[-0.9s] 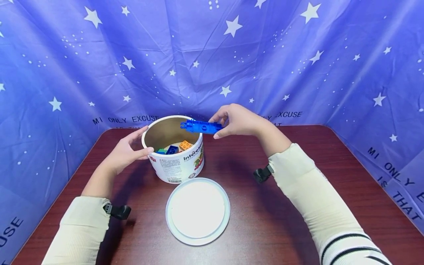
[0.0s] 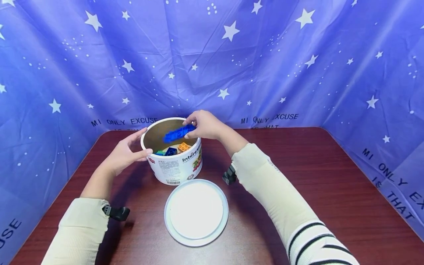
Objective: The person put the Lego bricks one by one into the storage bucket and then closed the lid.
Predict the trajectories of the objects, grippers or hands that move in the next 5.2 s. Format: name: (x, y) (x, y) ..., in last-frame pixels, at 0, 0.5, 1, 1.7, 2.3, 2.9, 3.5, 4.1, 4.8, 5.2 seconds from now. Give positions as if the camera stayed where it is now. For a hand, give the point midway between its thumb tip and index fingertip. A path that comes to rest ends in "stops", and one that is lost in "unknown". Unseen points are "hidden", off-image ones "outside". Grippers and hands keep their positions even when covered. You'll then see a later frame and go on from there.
long blue toy brick: (180, 134) (177, 147) stops
round white bucket lid: (196, 211) (196, 211) (196, 211) (196, 211) (196, 211) (196, 211) (196, 211) (197, 211) (202, 202) (199, 190)
left hand: (151, 140) (151, 140) (150, 141) (145, 154) (150, 171) (162, 200) (171, 207) (174, 204) (177, 192) (170, 181)
right hand: (187, 132) (189, 128) (198, 129) (223, 144) (228, 165) (230, 188) (226, 199) (227, 198) (233, 186) (232, 172)

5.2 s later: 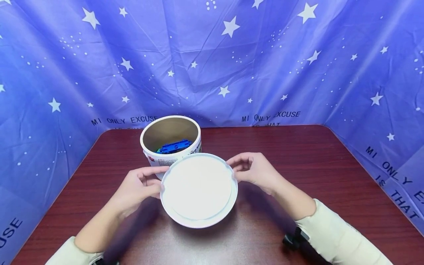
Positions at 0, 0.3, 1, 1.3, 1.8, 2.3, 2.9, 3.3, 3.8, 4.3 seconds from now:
round white bucket lid: (199, 190) (196, 182) (188, 157) (181, 147) (177, 131) (167, 132) (168, 135) stops
left hand: (170, 180) (165, 172) (156, 159) (152, 156) (145, 146) (139, 140) (141, 140) (143, 139) (151, 138) (153, 139)
right hand: (232, 172) (232, 163) (227, 146) (222, 141) (218, 129) (201, 126) (197, 127) (197, 127) (192, 129) (191, 134)

